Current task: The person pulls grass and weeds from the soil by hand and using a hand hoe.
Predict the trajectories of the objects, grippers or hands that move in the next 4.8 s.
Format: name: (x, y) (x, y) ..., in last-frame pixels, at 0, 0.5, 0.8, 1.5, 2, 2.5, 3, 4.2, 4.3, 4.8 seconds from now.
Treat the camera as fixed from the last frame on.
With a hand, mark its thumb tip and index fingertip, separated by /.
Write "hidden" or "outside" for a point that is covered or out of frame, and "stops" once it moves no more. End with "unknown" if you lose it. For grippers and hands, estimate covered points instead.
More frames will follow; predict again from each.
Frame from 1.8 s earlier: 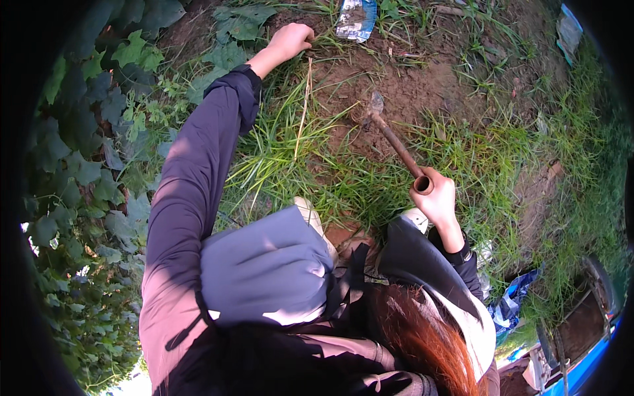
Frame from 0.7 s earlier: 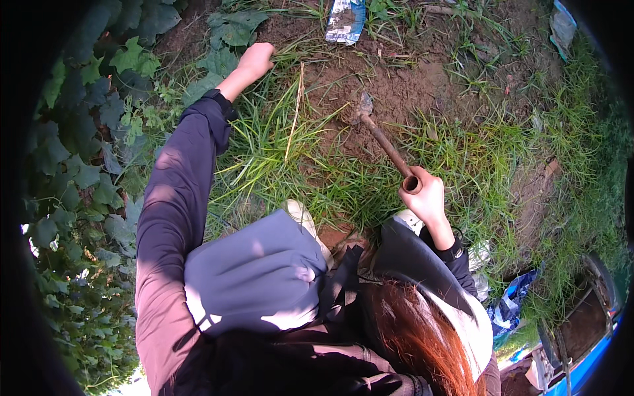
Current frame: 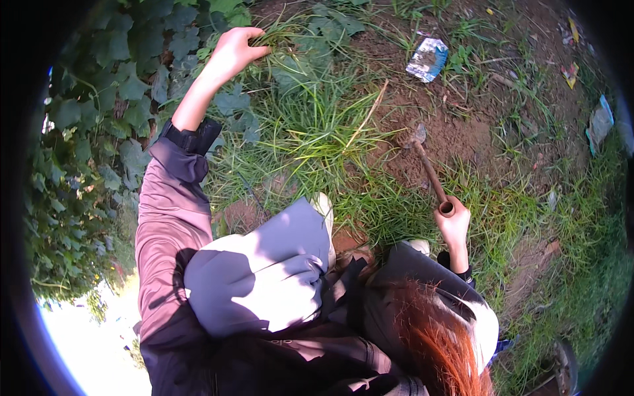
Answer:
hand hoe with rusty metal handle: (430, 168) (447, 160) (449, 153) (446, 158) (473, 172) (499, 225) (464, 295) (454, 271) (453, 271) (447, 267)
bunch of long green grass: (277, 36) (160, 237) (195, 289) (159, 257) hidden hidden hidden hidden hidden hidden
left hand: (267, 49)/(262, 37) (156, 246)/(152, 242) (193, 296)/(192, 299) (187, 245)/(175, 241) (268, 79)/(275, 57) (433, 150)/(441, 144) (440, 208)/(461, 218) (449, 218)/(449, 206) (449, 221)/(449, 208) (437, 242)/(437, 227)
right hand: (438, 208)/(443, 199) (464, 193)/(463, 188) (472, 187)/(469, 181) (465, 189)/(467, 188) (475, 215)/(480, 208) (480, 264)/(483, 261) (434, 323)/(441, 323) (437, 301)/(445, 296) (437, 302)/(445, 297) (432, 298)/(440, 293)

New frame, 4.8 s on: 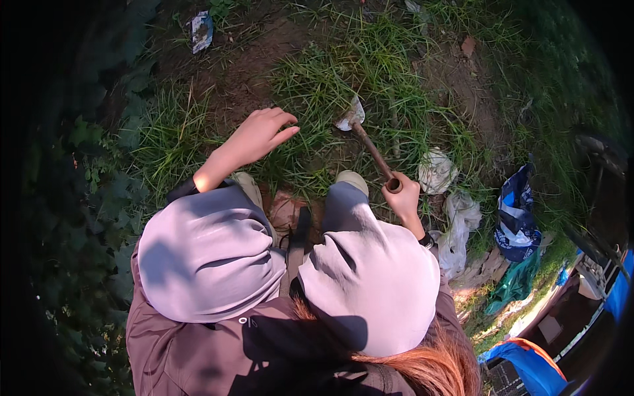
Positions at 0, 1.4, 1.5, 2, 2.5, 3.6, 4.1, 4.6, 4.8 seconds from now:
hand hoe with rusty metal handle: (369, 147) (421, 98) (439, 64) (470, 11) (429, 87) (377, 121) (367, 105) (355, 70) (356, 68)
left hand: (296, 131)/(293, 121) (287, 61)/(298, 48) (284, 59)/(296, 46) (288, 67)/(297, 52) (292, 70)/(300, 58) (256, 82)/(262, 70) (294, 115)/(300, 101) (292, 116)/(299, 101) (285, 110)/(289, 97)
right hand: (385, 185)/(390, 175) (459, 141)/(456, 139) (483, 111)/(474, 107) (469, 19)/(465, 18) (446, 142)/(445, 134) (390, 161)/(395, 154) (378, 142)/(384, 136) (357, 95)/(360, 100) (362, 96)/(367, 102)

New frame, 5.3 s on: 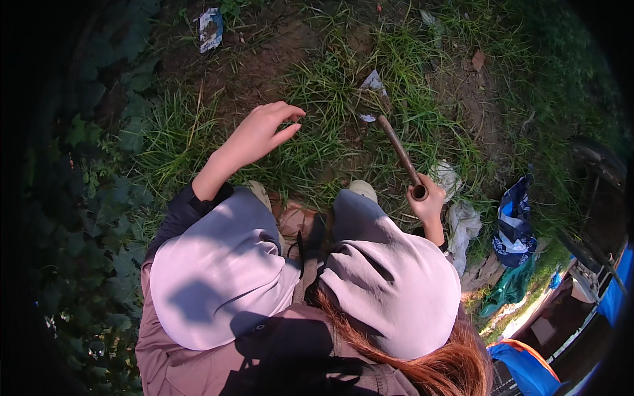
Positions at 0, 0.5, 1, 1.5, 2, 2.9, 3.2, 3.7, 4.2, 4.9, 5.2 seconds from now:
hand hoe with rusty metal handle: (392, 138) (370, 142) (366, 138) (373, 149) (354, 105) (368, 142) (367, 143) (367, 144) (369, 148) (363, 150) (356, 137)
bunch of green grass and weeds: hidden hidden hidden hidden (318, 59) (323, 51) (323, 44) (304, 40) (286, 46) (296, 79) (295, 81)
left hand: (297, 127)/(300, 114) (292, 130)/(298, 117) (296, 132)/(301, 119) (295, 127)/(301, 114) (284, 123)/(288, 109) (318, 80)/(328, 64) (308, 59)/(319, 43) (286, 52)/(286, 54) (278, 54)/(278, 50) (283, 85)/(281, 84) (282, 85)/(282, 86)
right hand: (409, 188)/(415, 176) (385, 182)/(391, 172) (380, 178)/(385, 168) (387, 191)/(394, 180) (368, 141)/(373, 133) (385, 181)/(389, 170) (383, 182)/(386, 171) (384, 183)/(388, 172) (389, 190)/(394, 176) (382, 191)/(386, 179) (374, 178)/(378, 167)

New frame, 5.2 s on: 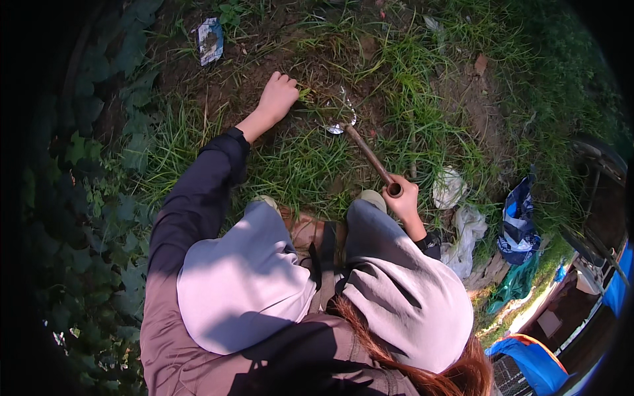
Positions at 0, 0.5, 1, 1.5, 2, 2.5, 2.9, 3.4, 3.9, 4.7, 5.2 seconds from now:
hand hoe with rusty metal handle: (365, 148) (360, 141) (350, 133) (348, 127) (364, 134) (345, 140) (348, 144) (332, 129) (330, 129) (363, 142) (363, 143)
bunch of green grass and weeds: (302, 94) (301, 94) (300, 95) (297, 96) (291, 102) (264, 86) (247, 78) (256, 69) (237, 71) (278, 73) (273, 72)
left hand: (287, 97)/(287, 98) (289, 105)/(285, 100) (285, 103)/(284, 100) (284, 104)/(283, 103) (280, 111)/(277, 109) (263, 99)/(248, 99) (252, 86)/(235, 88) (258, 77)/(237, 81) (240, 78)/(220, 90) (263, 77)/(273, 53) (255, 63)/(257, 64)
right hand: (383, 189)/(388, 177) (380, 178)/(383, 167) (366, 169)/(370, 159) (361, 160)/(366, 150) (382, 172)/(387, 160) (366, 178)/(370, 167) (367, 181)/(371, 168) (345, 165)/(352, 156) (355, 164)/(358, 158) (384, 186)/(390, 174) (384, 187)/(390, 175)

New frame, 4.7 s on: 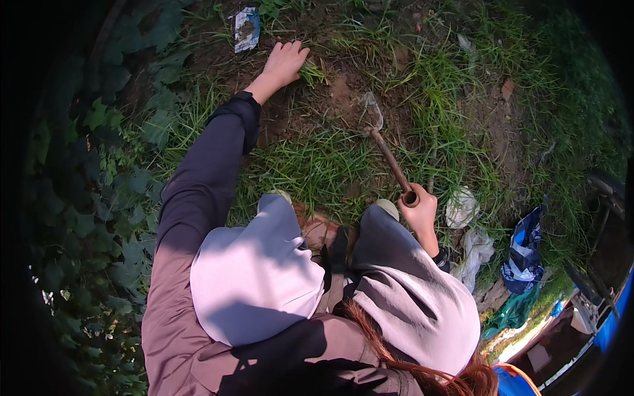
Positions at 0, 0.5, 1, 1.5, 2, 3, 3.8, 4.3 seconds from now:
bunch of green grass and weeds: (310, 70) (305, 69) (293, 112) (296, 61) (296, 58) (307, 81) (331, 75) (326, 72)
left hand: (295, 72)/(307, 49) (289, 57)/(290, 59) (272, 101)/(277, 103) (277, 51)/(285, 42) (275, 52)/(279, 47) (291, 75)/(294, 73) (327, 89)/(326, 64) (316, 77)/(313, 71)

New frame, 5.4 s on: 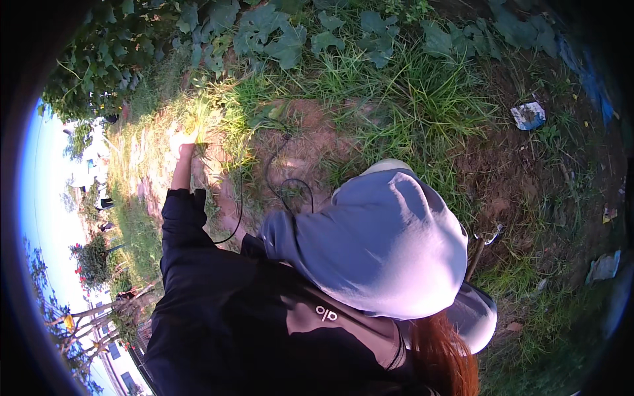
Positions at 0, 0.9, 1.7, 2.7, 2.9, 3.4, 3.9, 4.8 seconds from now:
hand hoe with rusty metal handle: (478, 253) (470, 252) (491, 255) (480, 254) (489, 254) (498, 254) (500, 251) (484, 250)
left hand: (202, 127)/(193, 130) (242, 103)/(237, 94) (495, 157)/(517, 153) (543, 207)/(544, 204) (542, 200)/(542, 197) (540, 188)/(541, 184) (523, 193)/(531, 189) (517, 188)/(521, 188)
right hand: (453, 287)/(457, 286) (449, 292)/(453, 292) (469, 271)/(469, 272) (451, 272)/(455, 274) (461, 272)/(466, 274) (472, 270)/(475, 272) (474, 268)/(477, 269) (456, 271)/(461, 272)

